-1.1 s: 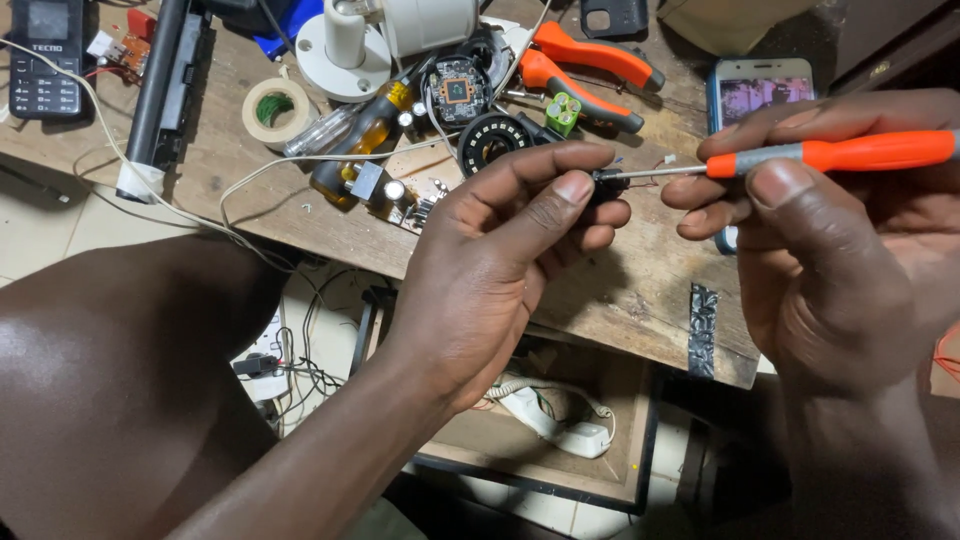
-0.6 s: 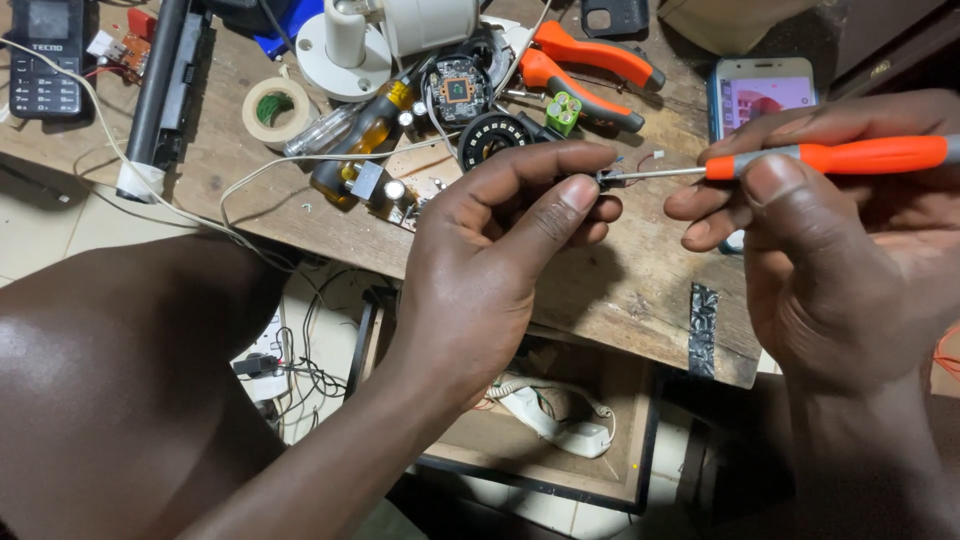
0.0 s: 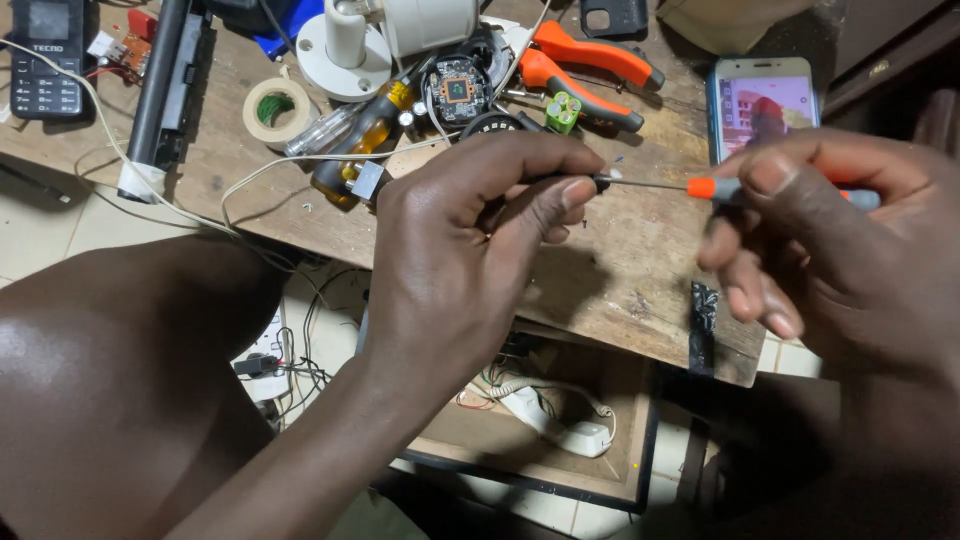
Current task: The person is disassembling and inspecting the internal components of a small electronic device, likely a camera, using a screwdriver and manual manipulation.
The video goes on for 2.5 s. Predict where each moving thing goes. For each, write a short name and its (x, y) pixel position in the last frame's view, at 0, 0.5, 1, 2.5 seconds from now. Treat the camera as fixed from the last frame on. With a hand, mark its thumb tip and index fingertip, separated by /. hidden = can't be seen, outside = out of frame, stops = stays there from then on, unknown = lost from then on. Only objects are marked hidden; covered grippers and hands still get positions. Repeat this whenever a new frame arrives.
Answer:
orange and grey precision screwdriver: (735, 191) (743, 201) (752, 211) (728, 216)
small black camera lens module with thin wires: (597, 185) (597, 203) (597, 204) (585, 212)
left hand: (582, 193)/(590, 167) (583, 210)/(596, 180) (579, 208)/(597, 179) (568, 200)/(586, 186)
right hand: (770, 164)/(731, 180) (728, 221)/(745, 184) (721, 212)/(707, 197) (688, 241)/(717, 203)

